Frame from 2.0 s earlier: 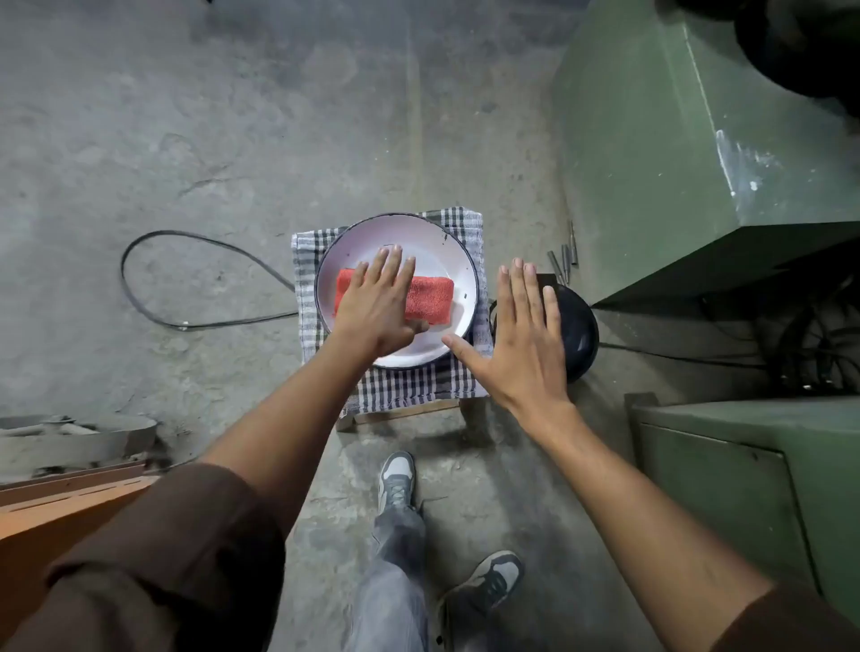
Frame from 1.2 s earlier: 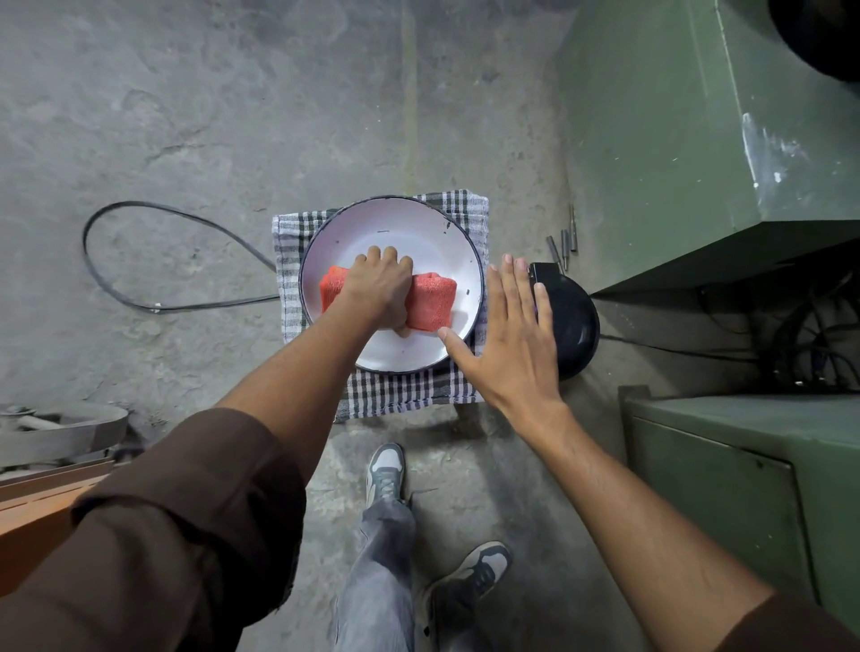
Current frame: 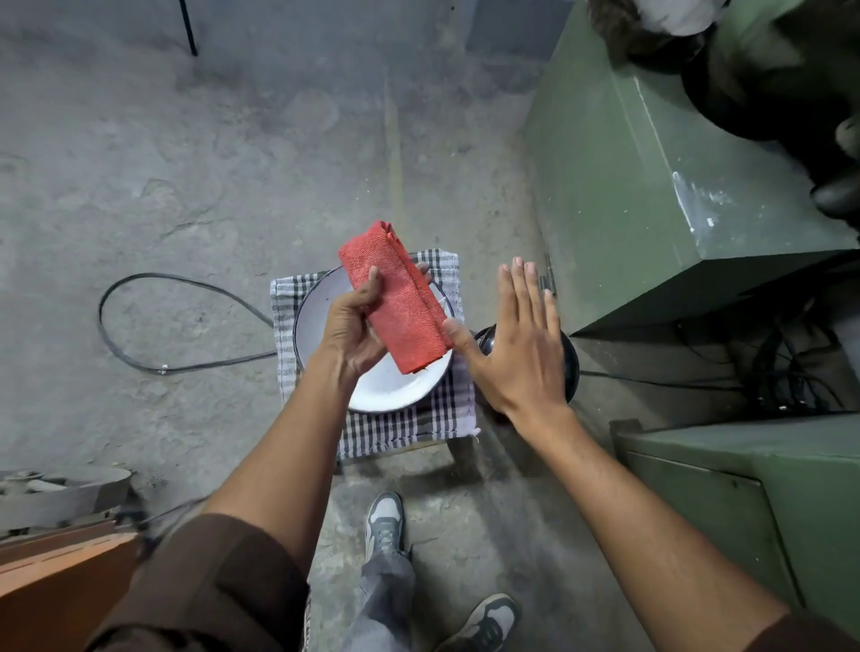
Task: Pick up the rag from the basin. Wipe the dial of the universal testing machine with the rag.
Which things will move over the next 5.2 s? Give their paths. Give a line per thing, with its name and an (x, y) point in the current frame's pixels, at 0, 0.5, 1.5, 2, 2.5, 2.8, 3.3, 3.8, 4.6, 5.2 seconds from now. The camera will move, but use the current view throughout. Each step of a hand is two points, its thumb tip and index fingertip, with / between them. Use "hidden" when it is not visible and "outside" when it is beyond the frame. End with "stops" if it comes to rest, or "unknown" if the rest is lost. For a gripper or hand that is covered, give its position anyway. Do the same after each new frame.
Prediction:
red rag: (395, 297) (496, 206) hidden hidden hidden hidden hidden hidden hidden hidden
left hand: (391, 273)/(419, 274) (530, 174)/(517, 138) unknown
right hand: (453, 318)/(514, 263) (654, 194)/(819, 70) unknown

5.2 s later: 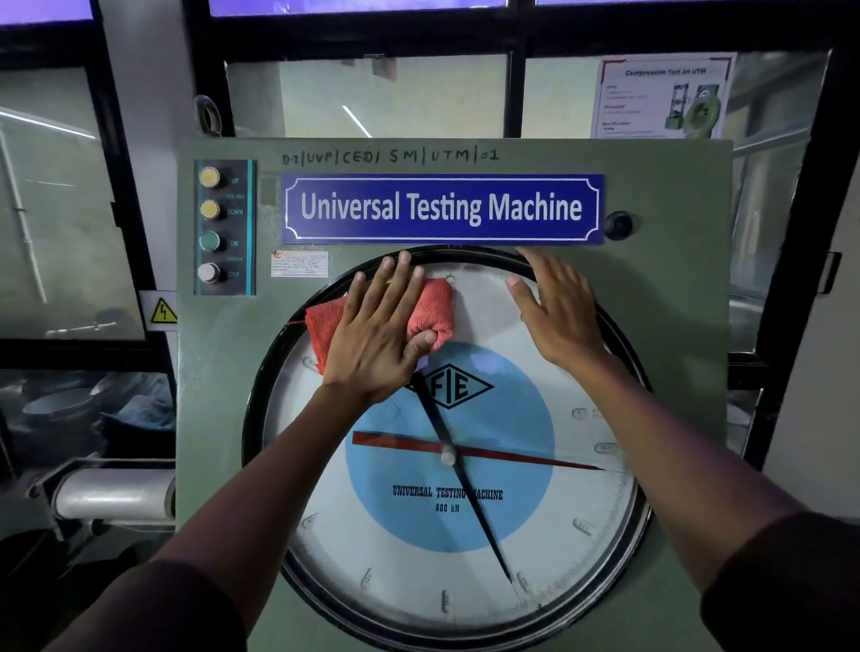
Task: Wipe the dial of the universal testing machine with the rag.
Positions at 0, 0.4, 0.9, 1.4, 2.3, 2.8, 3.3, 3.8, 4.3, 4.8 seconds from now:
red rag: (379, 321) (382, 324) (423, 337) (339, 407) (340, 406) (364, 352) (374, 359) (307, 487) (382, 346) (362, 435)
left hand: (429, 328)/(411, 270) (429, 312)/(406, 263) (463, 334)/(442, 280) (378, 390)/(342, 349) (375, 396)/(345, 355) (400, 337)/(370, 295) (409, 353)/(378, 309) (332, 467)/(292, 430) (420, 340)/(398, 292) (398, 427)/(377, 379)
right hand: (518, 276)/(521, 249) (536, 264)/(522, 250) (543, 260)/(522, 243) (523, 278)/(525, 250) (513, 283)/(525, 253) (509, 284)/(527, 254) (527, 273)/(525, 253) (515, 284)/(525, 258) (529, 272)/(524, 251) (520, 276)/(521, 254)

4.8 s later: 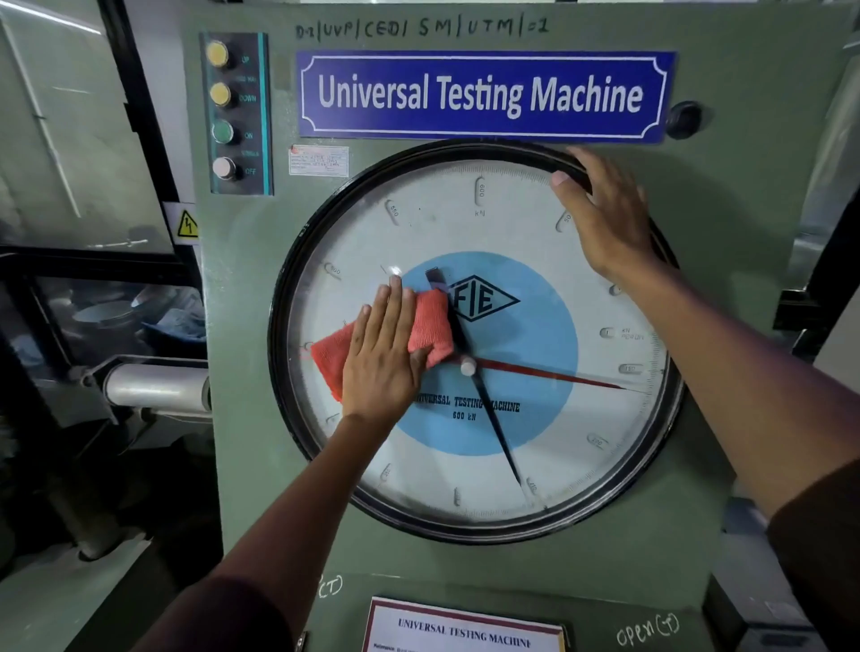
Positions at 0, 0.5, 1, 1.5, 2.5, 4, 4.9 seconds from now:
red rag: (383, 343) (370, 265) (381, 230) (363, 344) (558, 264) (356, 272) (371, 261)
left hand: (419, 337)/(399, 288) (410, 270)/(386, 218) (419, 226)/(402, 170) (405, 343)/(383, 290) (608, 309)/(613, 252) (391, 269)/(372, 224) (406, 272)/(391, 225)
right hand: (561, 176)/(564, 154) (555, 178)/(563, 155) (558, 179)/(563, 156) (571, 174)/(572, 150) (627, 162)/(584, 169) (613, 179)/(587, 161) (608, 185)/(592, 162)

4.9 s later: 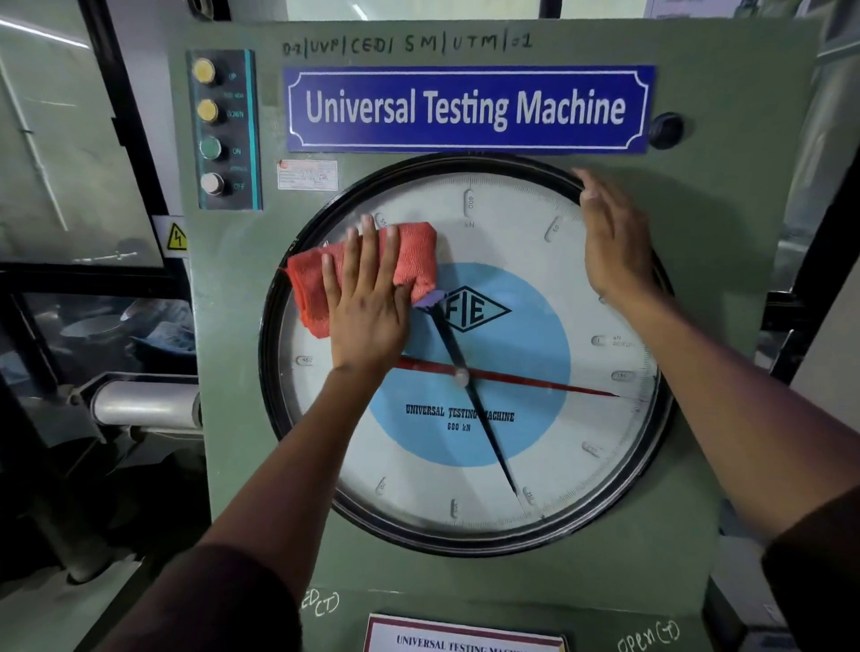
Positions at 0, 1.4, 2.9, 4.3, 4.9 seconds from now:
red rag: (361, 274) (377, 258) (325, 216) (623, 223) (378, 176)
left hand: (397, 284)/(380, 237) (410, 274)/(394, 225) (344, 212)/(326, 160) (661, 259)/(648, 234) (394, 161)/(380, 170)
right hand: (594, 195)/(577, 172) (598, 194)/(576, 175) (601, 192)/(577, 173) (740, 187)/(703, 191) (634, 175)/(609, 179)

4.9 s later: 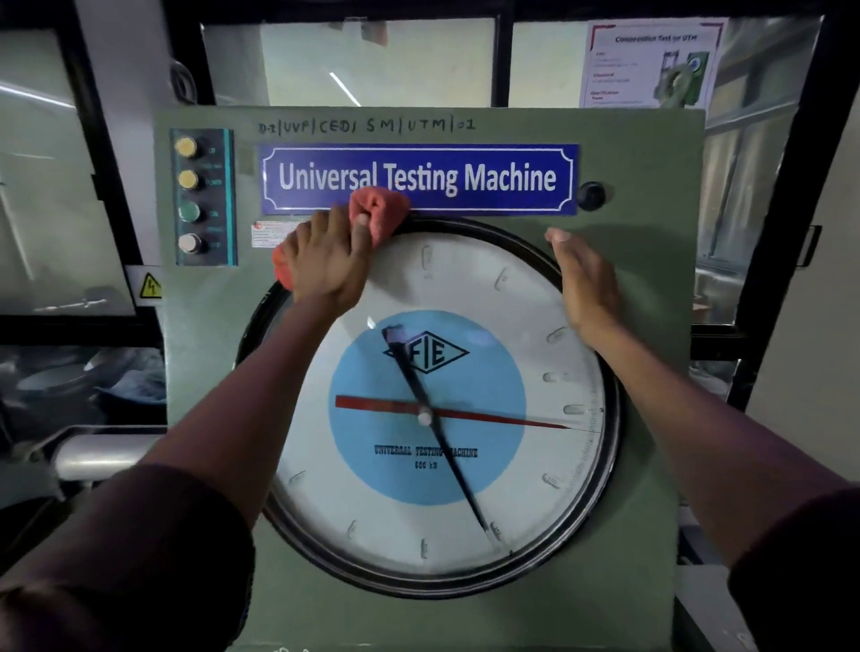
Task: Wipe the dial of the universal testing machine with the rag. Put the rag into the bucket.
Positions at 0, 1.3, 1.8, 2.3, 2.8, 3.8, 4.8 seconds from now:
red rag: (341, 237) (339, 263) (322, 401) (339, 291) (321, 390) (261, 341) hidden
left hand: (355, 224)/(344, 230) (362, 289)/(356, 247) (341, 415)/(337, 380) (357, 305)/(353, 268) (356, 415)/(336, 369) (247, 352)/(270, 306) unknown
right hand: (559, 236)/(542, 237) (519, 234)/(511, 238) (501, 238)/(509, 236) (494, 247)/(514, 234) (496, 246)/(514, 234) (416, 276)/(461, 217) outside

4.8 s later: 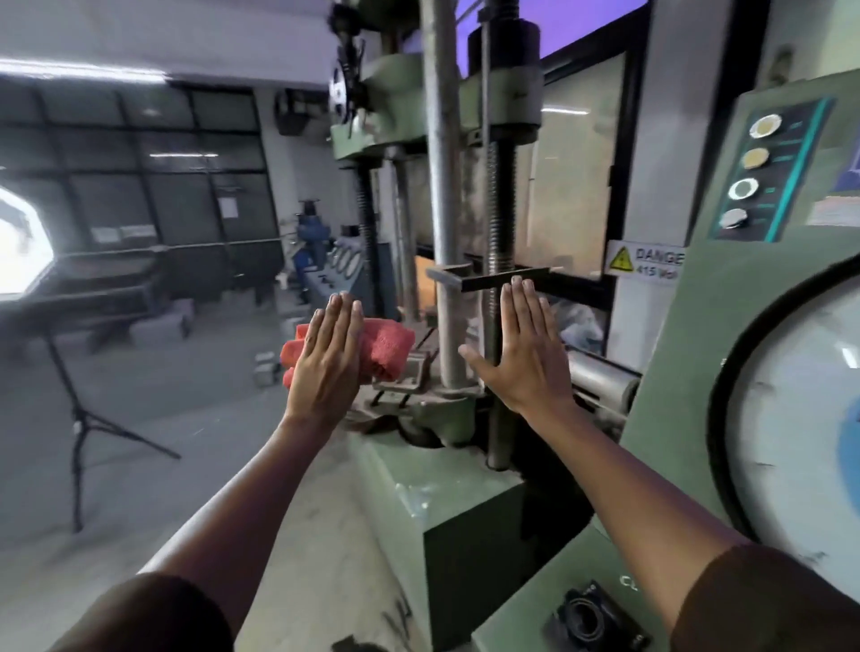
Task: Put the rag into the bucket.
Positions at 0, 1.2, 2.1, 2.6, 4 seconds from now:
red rag: (348, 352) outside outside outside outside
left hand: (338, 353)/(346, 307) outside/(220, 629) outside outside outside
right hand: (465, 346)/(511, 290) (323, 623)/(356, 556) outside/(351, 619) (324, 649)/(351, 607) outside/(377, 620)

